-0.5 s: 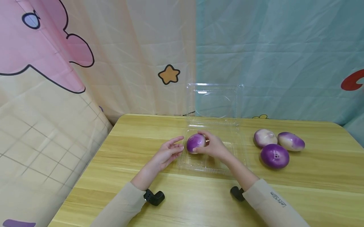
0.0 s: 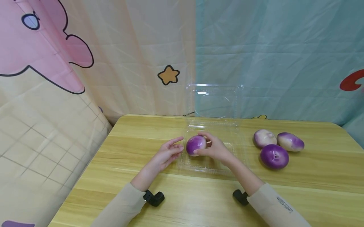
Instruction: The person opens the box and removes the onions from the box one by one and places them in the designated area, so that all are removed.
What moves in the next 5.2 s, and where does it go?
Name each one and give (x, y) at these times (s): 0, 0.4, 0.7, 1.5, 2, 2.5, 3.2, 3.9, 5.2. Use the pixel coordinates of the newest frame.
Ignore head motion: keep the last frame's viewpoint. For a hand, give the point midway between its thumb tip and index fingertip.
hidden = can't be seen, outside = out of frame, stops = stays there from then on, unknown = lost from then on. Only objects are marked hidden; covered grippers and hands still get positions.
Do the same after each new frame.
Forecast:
purple and white onion: (196, 146) (196, 146) (197, 147) (199, 150) (199, 152) (202, 153) (210, 155) (217, 155) (236, 155)
right hand: (195, 143) (195, 144) (196, 145) (198, 148) (199, 150) (202, 152) (211, 153) (218, 153) (240, 153)

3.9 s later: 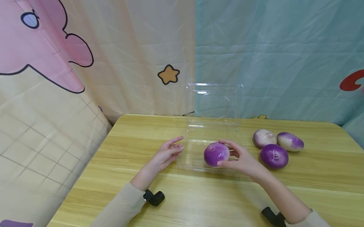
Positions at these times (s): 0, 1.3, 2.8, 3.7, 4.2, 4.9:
purple and white onion: (217, 154) (236, 155) (256, 153) (270, 154) (279, 154) (291, 152)
right hand: (218, 153) (239, 153) (260, 151) (276, 151) (285, 151) (298, 150)

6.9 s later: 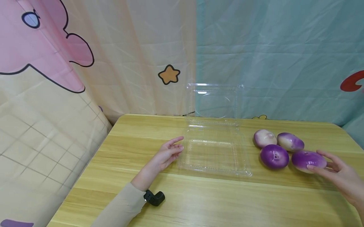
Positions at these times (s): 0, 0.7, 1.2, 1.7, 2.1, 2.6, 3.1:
clear plastic clamshell box: (213, 137) (213, 137) (213, 137) (213, 137) (213, 137) (214, 140) (215, 146)

